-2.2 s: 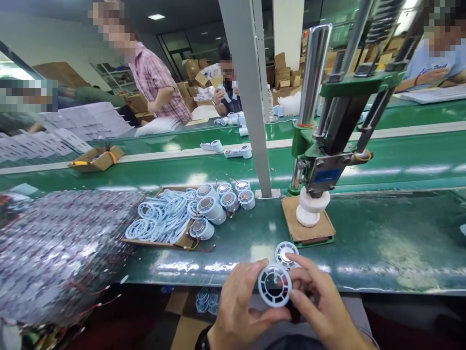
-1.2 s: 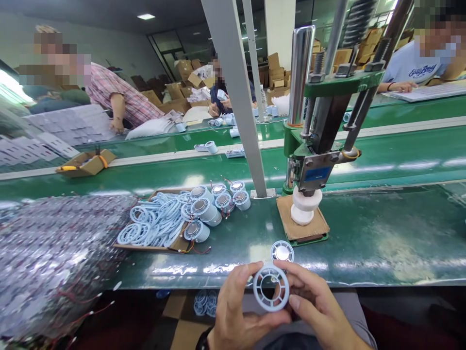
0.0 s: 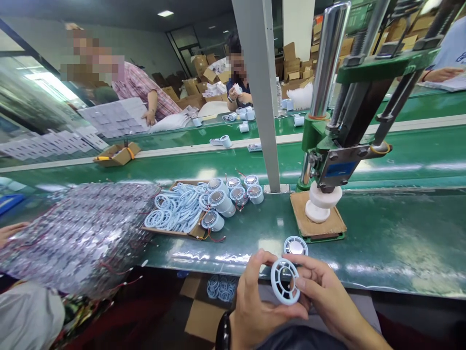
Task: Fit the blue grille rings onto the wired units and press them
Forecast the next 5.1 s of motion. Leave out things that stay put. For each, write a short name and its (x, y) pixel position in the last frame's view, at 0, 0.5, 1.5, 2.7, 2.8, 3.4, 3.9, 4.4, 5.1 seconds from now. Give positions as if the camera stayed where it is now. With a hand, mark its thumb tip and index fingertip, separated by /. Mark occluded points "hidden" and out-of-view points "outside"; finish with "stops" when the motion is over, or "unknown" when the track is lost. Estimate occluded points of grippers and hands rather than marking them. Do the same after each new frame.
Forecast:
blue grille ring: (285, 281) (287, 285) (267, 319) hidden hidden hidden hidden hidden hidden
blue grille ring: hidden hidden hidden hidden hidden (268, 252) (298, 257) (298, 257) (288, 244)
blue cylindrical wired unit: (296, 249) (296, 249) (296, 249) (296, 249) (296, 249) (302, 259) (299, 262) (299, 262) (288, 248)
left hand: (304, 322)/(257, 251) (303, 336)/(253, 258) outside/(268, 295) (163, 209)/(156, 203) (159, 208)/(152, 203) (273, 259)/(270, 237) (303, 266)/(294, 234) (297, 266)/(294, 238) (288, 252)/(282, 229)
right hand: (291, 277)/(277, 260) (296, 293)/(284, 263) (317, 260)/(311, 242) (293, 261)/(288, 245) (294, 259)/(288, 246) (300, 266)/(295, 245) (306, 267)/(304, 239) (307, 268)/(306, 232) (355, 160)/(352, 163)

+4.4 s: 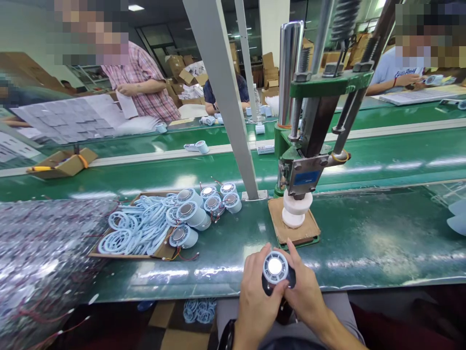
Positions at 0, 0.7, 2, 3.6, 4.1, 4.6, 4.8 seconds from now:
blue grille ring: (275, 266) (266, 253) (277, 300) (263, 264) hidden hidden hidden
blue cylindrical wired unit: (276, 271) (266, 257) (277, 289) (264, 270) (263, 260) stops
left hand: (275, 276)/(270, 247) (266, 262)/(260, 238) (293, 321)/(265, 268) (274, 286)/(257, 253) unknown
right hand: (284, 276)/(281, 239) (324, 165)/(321, 168) (339, 180)/(336, 172) (273, 269)/(268, 241) (268, 268)/(263, 246) (262, 268)/(255, 252) (264, 269)/(257, 253)

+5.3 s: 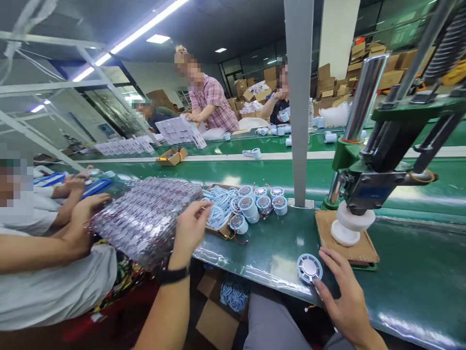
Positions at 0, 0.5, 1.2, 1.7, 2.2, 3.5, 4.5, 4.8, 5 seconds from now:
blue grille ring: (206, 210) (309, 273) (306, 282) (284, 315) hidden hidden hidden hidden hidden
blue grille ring: hidden hidden hidden hidden hidden (293, 288) (295, 289) (301, 281) (308, 268)
left hand: (212, 207)/(216, 206) (303, 287)/(293, 249) (304, 296)/(295, 263) (275, 323)/(278, 289) (227, 266)/(222, 262) (281, 282)/(292, 294) (301, 311)/(288, 266) (306, 297)/(294, 261) (310, 279)/(302, 253)
right hand: (316, 275)/(313, 253) (313, 277)/(306, 249) (322, 291)/(306, 263) (336, 282)/(325, 261) (329, 262)/(323, 251) (302, 292)/(293, 266) (317, 280)/(318, 247) (310, 283)/(308, 251) (316, 287)/(310, 252)

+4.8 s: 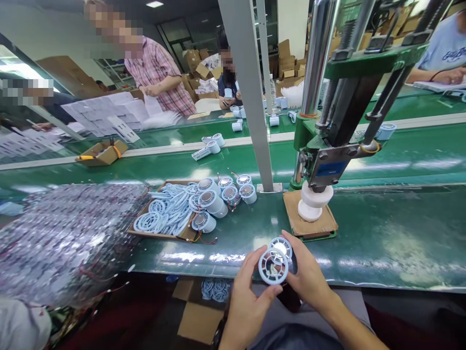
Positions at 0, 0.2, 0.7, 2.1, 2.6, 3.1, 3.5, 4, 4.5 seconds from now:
blue grille ring: (273, 266) (280, 251) (280, 251) (315, 202) (314, 202) (314, 202) (314, 202) (352, 199) (384, 212)
blue cylindrical wired unit: (280, 252) (281, 256) (280, 256) (315, 209) (313, 210) (313, 210) (313, 210) (347, 203) (377, 216)
blue cylindrical wired unit: (212, 203) (212, 203) (212, 203) (212, 203) (212, 203) (215, 209) (262, 231) (267, 222) (267, 222)
press lever with red knob: (420, 34) (420, 34) (420, 34) (410, 42) (419, 49) (429, 57) (424, 26) stops
left hand: (279, 281)/(266, 248) (282, 261)/(273, 238) (280, 262)/(277, 238) (318, 214)/(314, 192) (243, 199)/(233, 179) (219, 210)/(201, 192) (268, 235)/(259, 221) (203, 237)/(216, 230) (246, 250)/(246, 235)

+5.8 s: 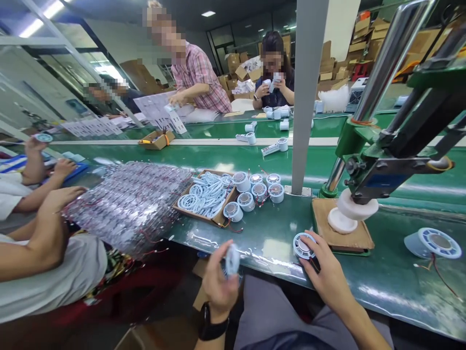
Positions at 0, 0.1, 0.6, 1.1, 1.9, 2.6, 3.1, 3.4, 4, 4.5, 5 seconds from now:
blue grille ring: (232, 261) (199, 266) hidden hidden hidden hidden hidden hidden hidden hidden hidden
blue grille ring: hidden hidden hidden hidden (308, 273) (306, 279) (309, 287) (300, 284) (297, 278) (306, 257) (309, 256)
blue cylindrical wired unit: (304, 246) (305, 247) (305, 248) (305, 248) (305, 248) (305, 248) (305, 248) (305, 248) (304, 251) (304, 262) (306, 262)
left hand: (230, 271)/(224, 247) (202, 277)/(197, 257) (192, 243)/(189, 235) (201, 184)/(198, 181) (301, 275)/(291, 266) (301, 294)/(289, 259) (312, 321)/(294, 262) (305, 316)/(286, 263) (307, 306)/(286, 258) (306, 270)/(302, 245) (304, 269)/(305, 243)
right hand: (305, 256)/(298, 239) (305, 255)/(299, 240) (303, 254)/(299, 239) (305, 255)/(299, 240) (309, 281)/(303, 257) (308, 282)/(303, 250) (311, 280)/(320, 242) (329, 264)/(323, 238) (301, 261)/(300, 231) (308, 272)/(307, 241) (306, 267)/(318, 239)

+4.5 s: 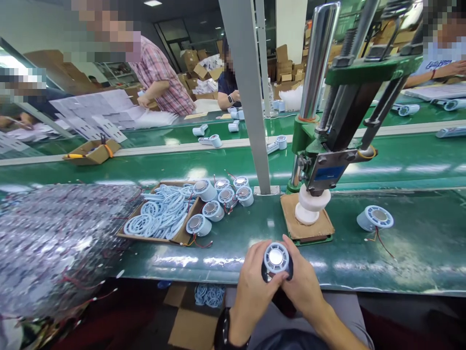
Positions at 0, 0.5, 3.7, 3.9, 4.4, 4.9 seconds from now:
blue grille ring: (276, 257) (277, 257) hidden (415, 231) stops
blue cylindrical wired unit: (277, 262) (277, 262) hidden (406, 233) stops
blue cylindrical wired unit: (205, 190) (205, 190) (205, 190) (205, 190) (211, 199) (279, 250)
left hand: (279, 269)/(273, 245) (276, 268)/(276, 242) (197, 217)/(198, 213) (243, 247)/(247, 241) (245, 248)/(248, 243) (249, 250)/(249, 246)
right hand: (282, 270)/(279, 238) (280, 265)/(287, 235) (326, 236)/(327, 218) (238, 226)/(219, 211) (211, 216)/(204, 199) (281, 265)/(265, 253)

